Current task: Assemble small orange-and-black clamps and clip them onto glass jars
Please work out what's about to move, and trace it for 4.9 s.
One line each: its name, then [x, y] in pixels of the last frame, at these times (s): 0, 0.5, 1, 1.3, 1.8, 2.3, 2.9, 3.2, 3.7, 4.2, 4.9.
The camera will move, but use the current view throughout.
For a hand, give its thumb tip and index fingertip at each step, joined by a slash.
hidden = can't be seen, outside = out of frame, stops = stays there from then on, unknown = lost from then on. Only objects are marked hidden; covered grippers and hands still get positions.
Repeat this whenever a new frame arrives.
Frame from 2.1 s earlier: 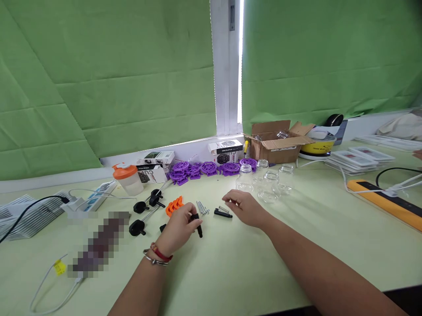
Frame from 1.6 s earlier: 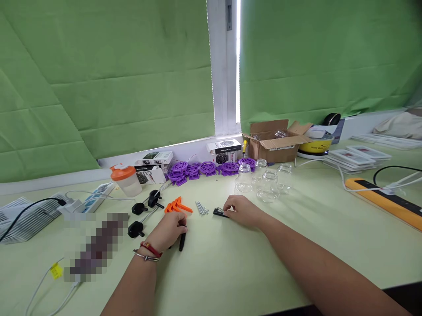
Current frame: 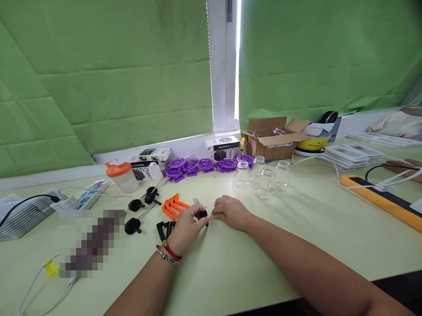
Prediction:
small metal spring: [218, 209] [218, 209] [218, 209] [218, 209] [218, 209] [218, 209] [218, 209] [218, 209] [218, 209] [207, 207] [205, 212]
right hand: [214, 216]/[212, 217] [213, 215]/[207, 215] [212, 218]/[209, 224] [222, 206]/[217, 210] [229, 246]/[229, 249] [228, 217]/[226, 221] [229, 216]/[226, 219] [215, 208]/[213, 210] [216, 209]/[212, 206] [212, 208]/[210, 202] [213, 212]/[211, 211]

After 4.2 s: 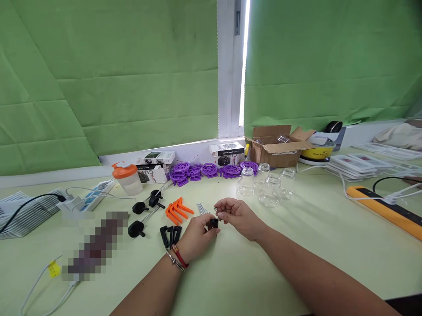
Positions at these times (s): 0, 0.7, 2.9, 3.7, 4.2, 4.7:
black plastic handle: [214, 224] [214, 224] [182, 233] stops
left hand: [219, 230]/[220, 227] [219, 231]/[221, 228] [176, 215]/[179, 218] [175, 249]/[163, 227] [177, 250]/[165, 227] [148, 230]/[140, 214]
right hand: [218, 214]/[216, 208] [219, 218]/[217, 217] [231, 233]/[224, 212] [243, 231]/[247, 209] [243, 232]/[248, 210] [248, 229]/[252, 239]

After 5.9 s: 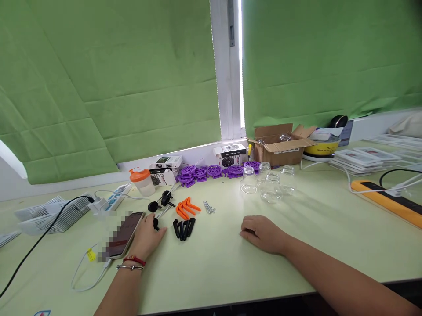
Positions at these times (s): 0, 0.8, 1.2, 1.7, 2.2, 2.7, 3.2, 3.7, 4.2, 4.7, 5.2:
round black head with metal rod: [156, 223] [148, 217] [174, 192] [201, 190] [205, 191] [199, 197] [197, 202] [191, 201] [169, 200] [173, 197] [186, 195]
orange plastic lever: [193, 205] [195, 194] [216, 191] [226, 184] [215, 194] [212, 198] [210, 205] [207, 201] [188, 194] [188, 193] [198, 196]
small metal pin: hidden hidden hidden hidden hidden hidden hidden hidden hidden [206, 207] [208, 226]
left hand: [165, 226]/[155, 215] [164, 228]/[156, 216] [185, 219]/[187, 195] [202, 216]/[204, 194] [212, 216]/[204, 192] [209, 208]/[209, 197] [211, 213]/[211, 198] [194, 198]/[203, 196] [177, 196]/[182, 193] [178, 195]/[182, 193] [187, 196]/[193, 193]
right hand: [243, 231]/[246, 236] [202, 199]/[198, 193] [226, 191]/[223, 188] [235, 184]/[235, 191] [221, 198]/[219, 202] [219, 203]/[216, 205] [220, 206]/[214, 204] [218, 207]/[211, 203] [212, 210]/[209, 210] [212, 214]/[210, 217] [220, 241]/[220, 243]

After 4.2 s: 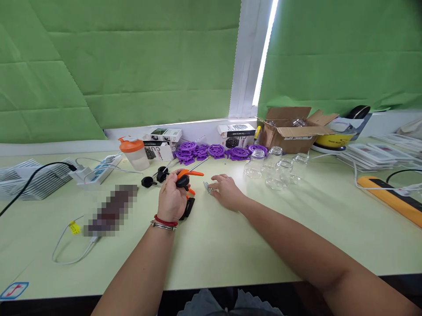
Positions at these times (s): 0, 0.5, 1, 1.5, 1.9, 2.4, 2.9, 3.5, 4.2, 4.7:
black plastic handle: [189, 206] [189, 206] hidden hidden hidden hidden hidden [189, 206] [215, 203] [223, 197]
round black head with metal rod: [183, 182] [183, 180] [194, 184] [200, 186] [209, 191] [211, 192] [207, 193] [179, 175] [194, 180] [207, 184]
orange plastic lever: [189, 173] [189, 171] [201, 176] [206, 177] [209, 183] [211, 185] [197, 174] [183, 163] [197, 169] [212, 172]
small metal pin: hidden [206, 187] [208, 208] [208, 193] [208, 178] [208, 175] hidden hidden hidden hidden
left hand: [176, 174]/[182, 170] [178, 173]/[182, 170] [188, 175]/[195, 172] [193, 176]/[202, 173] [202, 181]/[211, 176] [205, 182]/[215, 180] [203, 181]/[212, 178] [174, 172]/[176, 166] [187, 176]/[192, 171] [200, 180]/[208, 176]
right hand: [212, 192]/[209, 191] [212, 196]/[210, 199] [220, 224]/[219, 225] [217, 221]/[217, 227] [211, 171]/[211, 171] [211, 171]/[208, 172] [209, 187]/[201, 190] [199, 210]/[193, 209] [218, 206]/[214, 204] [224, 201]/[221, 196]

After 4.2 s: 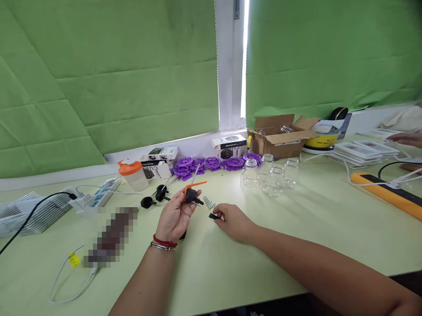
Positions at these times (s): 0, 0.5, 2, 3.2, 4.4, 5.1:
black plastic handle: [216, 217] [222, 210] [226, 206] [226, 210] [226, 209] [219, 211]
round black head with metal rod: [191, 196] [205, 198] [208, 201] [209, 200] [208, 200] [209, 195]
orange plastic lever: [193, 185] [208, 186] [211, 187] stops
left hand: [184, 192]/[189, 188] [197, 195]/[205, 190] [201, 196]/[206, 189] [203, 198]/[202, 187] [215, 207]/[202, 187] [212, 206]/[204, 187]
right hand: [218, 220]/[214, 217] [223, 214]/[219, 209] [223, 211]/[223, 207] [219, 212]/[225, 210] stops

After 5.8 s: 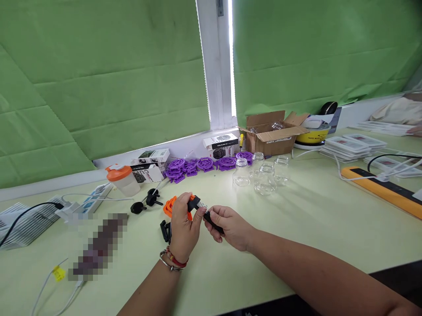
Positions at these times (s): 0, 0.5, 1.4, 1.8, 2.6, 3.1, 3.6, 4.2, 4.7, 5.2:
black plastic handle: [214, 223] [216, 223] [213, 225] [214, 225] [200, 215] [200, 221] [204, 222] [203, 229] stops
round black head with metal rod: [194, 203] [199, 203] [198, 205] [199, 204] [187, 201] [194, 214] [197, 216] [197, 222] stops
orange plastic lever: [192, 198] [197, 196] [195, 200] [196, 199] [185, 196] [189, 223] hidden hidden hidden hidden
left hand: [201, 208]/[193, 193] [225, 234]/[197, 192] [222, 231]/[197, 198] [224, 235]/[197, 197] [210, 222]/[189, 195] [210, 227]/[202, 209] [212, 228]/[204, 210] [211, 238]/[209, 221] [211, 243]/[209, 227] [212, 244]/[208, 230]
right hand: [209, 211]/[211, 221] [209, 210]/[211, 221] [206, 213]/[206, 221] [206, 212]/[207, 222] [217, 202]/[214, 199] [208, 206]/[203, 208] [213, 203]/[211, 207] [210, 223]/[203, 230] [210, 224]/[207, 237] [207, 227]/[206, 232]

